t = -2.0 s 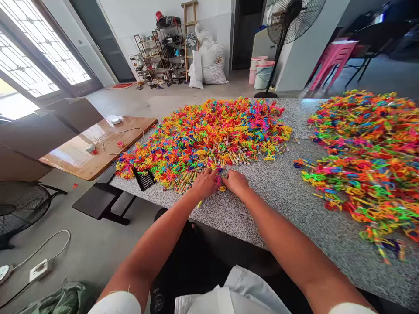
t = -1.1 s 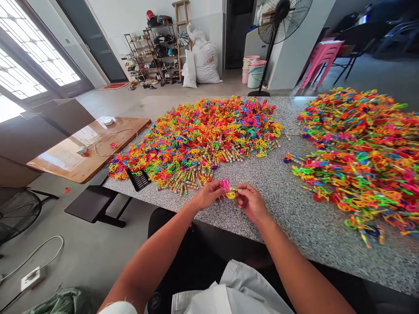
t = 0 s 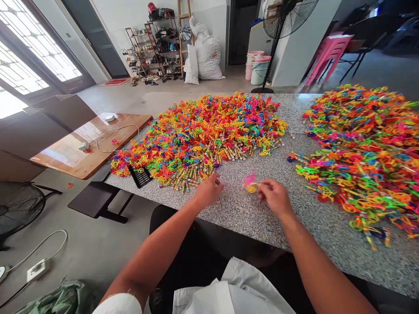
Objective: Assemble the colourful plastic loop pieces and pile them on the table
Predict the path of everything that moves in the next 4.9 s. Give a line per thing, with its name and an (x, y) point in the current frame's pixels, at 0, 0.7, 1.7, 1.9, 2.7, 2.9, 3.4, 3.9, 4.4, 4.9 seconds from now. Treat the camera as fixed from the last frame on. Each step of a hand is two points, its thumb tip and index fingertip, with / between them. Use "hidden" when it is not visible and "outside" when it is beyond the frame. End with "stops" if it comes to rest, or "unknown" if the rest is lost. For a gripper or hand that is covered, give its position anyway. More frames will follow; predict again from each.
yellow and pink plastic loop piece: hidden hidden hidden hidden hidden hidden hidden hidden (199, 172) (217, 181)
small patterned stick: hidden hidden hidden hidden hidden hidden hidden hidden (217, 176) (226, 178)
left hand: (222, 184)/(220, 181) (198, 182)/(203, 174) (223, 183)/(220, 185) (224, 184)/(221, 186) (225, 186)/(221, 190) (224, 187)/(223, 193) (211, 164)/(208, 160) (207, 169)/(208, 164) (202, 174)/(198, 162) (219, 181)/(220, 176)
right hand: (262, 184)/(264, 184) (219, 177)/(214, 174) (228, 185)/(229, 184) (229, 185)/(230, 185) (230, 188)/(231, 188) (229, 190)/(230, 190) (291, 167)/(288, 167) (211, 175)/(215, 173) (216, 179)/(216, 180) (229, 177)/(231, 177)

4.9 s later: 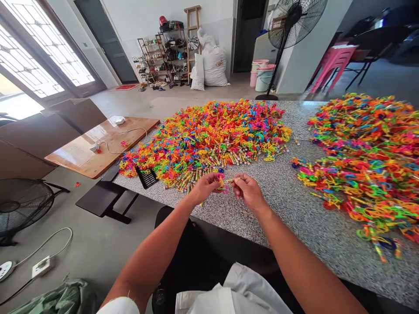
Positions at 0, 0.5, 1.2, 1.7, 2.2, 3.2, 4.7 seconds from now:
yellow and pink plastic loop piece: (221, 184) (226, 186) (230, 194) hidden hidden hidden hidden
small patterned stick: (230, 181) (234, 187) (241, 195) hidden hidden hidden hidden
left hand: (224, 184)/(224, 179) (227, 184)/(228, 178) (230, 194)/(232, 185) (197, 163)/(198, 160) (214, 168)/(220, 163) (226, 173)/(221, 169) (237, 182)/(234, 185)
right hand: (234, 180)/(236, 181) (236, 189)/(237, 186) (240, 198)/(237, 195) (300, 169)/(300, 169) (221, 179)/(218, 177) (230, 168)/(232, 168) (250, 189)/(247, 187)

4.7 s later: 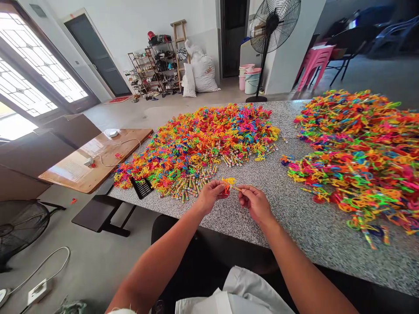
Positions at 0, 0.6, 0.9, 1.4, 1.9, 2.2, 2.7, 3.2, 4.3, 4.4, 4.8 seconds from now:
yellow and red plastic loop piece: (227, 186) (227, 193) (227, 194) (228, 195) (229, 193) (231, 197) hidden hidden hidden hidden hidden
yellow and magenta plastic loop piece: hidden hidden hidden hidden hidden hidden hidden hidden (212, 170) (219, 178) (226, 185)
left hand: (227, 184)/(225, 188) (230, 190)/(226, 195) (229, 190)/(226, 195) (230, 190)/(227, 196) (229, 191)/(227, 195) (231, 192)/(229, 197) (211, 168)/(210, 168) (209, 167)/(213, 164) (214, 170)/(211, 172) (219, 177)/(216, 179) (227, 186)/(224, 190)
right hand: (240, 190)/(237, 188) (240, 193)/(237, 192) (239, 198)/(235, 195) (241, 197)/(236, 194) (236, 204)/(230, 197) (234, 205)/(232, 199) (315, 175)/(309, 173) (220, 176)/(218, 175) (234, 188)/(235, 186) (231, 188)/(231, 187) (235, 191)/(234, 193)

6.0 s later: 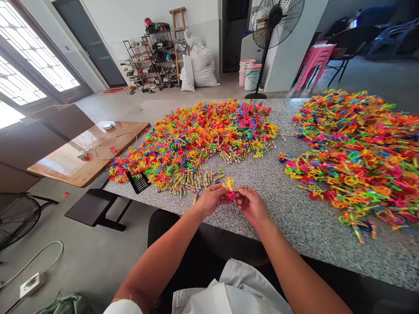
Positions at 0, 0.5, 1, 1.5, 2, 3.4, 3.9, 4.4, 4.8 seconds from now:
small patterned stick: hidden hidden hidden hidden hidden (240, 177) (252, 189) (251, 202) (252, 205)
left hand: (231, 188)/(230, 192) (231, 191)/(229, 195) (231, 193)/(228, 200) (211, 179)/(209, 177) (213, 175)/(213, 175) (221, 186)/(224, 171) (244, 205)/(238, 200) (244, 199)/(240, 197) (243, 206)/(238, 202)
right hand: (239, 190)/(240, 190) (239, 191)/(241, 192) (240, 194)/(240, 195) (284, 168)/(282, 171) (219, 174)/(220, 173) (242, 182)/(243, 183) (253, 192)/(254, 192) (254, 203)/(251, 201) (253, 206)/(249, 203)

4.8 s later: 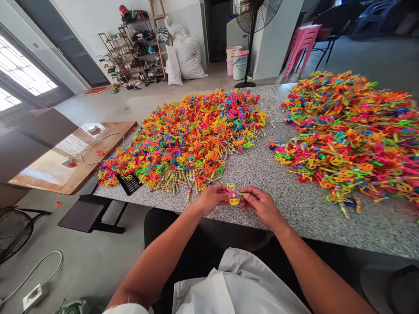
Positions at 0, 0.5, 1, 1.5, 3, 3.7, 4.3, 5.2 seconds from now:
pink and lime plastic loop piece: (232, 194) (259, 171) hidden hidden hidden hidden hidden hidden
small patterned stick: (243, 194) (268, 177) hidden hidden hidden hidden hidden hidden
green and yellow plastic loop piece: hidden hidden hidden hidden (228, 184) (269, 166) hidden hidden
small patterned stick: hidden hidden hidden (228, 181) (237, 187) hidden hidden hidden
left hand: (234, 196)/(230, 193) (214, 179)/(215, 175) (200, 174)/(198, 175) (210, 171)/(208, 163) (230, 182)/(226, 185) (212, 170)/(213, 166) (203, 171)/(203, 166) (214, 171)/(210, 173)
right hand: (244, 195)/(240, 193) (271, 176)/(269, 174) (217, 181)/(216, 180) (230, 184)/(232, 185) (240, 188)/(237, 185) (278, 172)/(276, 173) (218, 184)/(215, 184) (227, 176)/(229, 177)

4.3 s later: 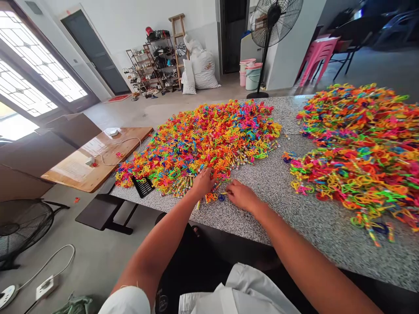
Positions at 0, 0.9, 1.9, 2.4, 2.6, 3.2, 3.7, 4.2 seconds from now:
red and orange plastic loop piece: hidden (226, 182) (237, 200) (236, 202) (235, 203) (230, 183) hidden hidden
left hand: (215, 179)/(214, 174) (227, 181)/(223, 182) (234, 202)/(234, 201) (230, 202)/(231, 204) (232, 202)/(232, 204) (229, 187)/(224, 185) (208, 178)/(205, 178) (211, 181)/(210, 183)
right hand: (229, 194)/(225, 193) (240, 187)/(242, 187) (242, 197)/(244, 199) (241, 200)/(245, 203) (237, 201)/(241, 205) (236, 180)/(233, 180) (221, 185)/(218, 184) (221, 186)/(221, 185)

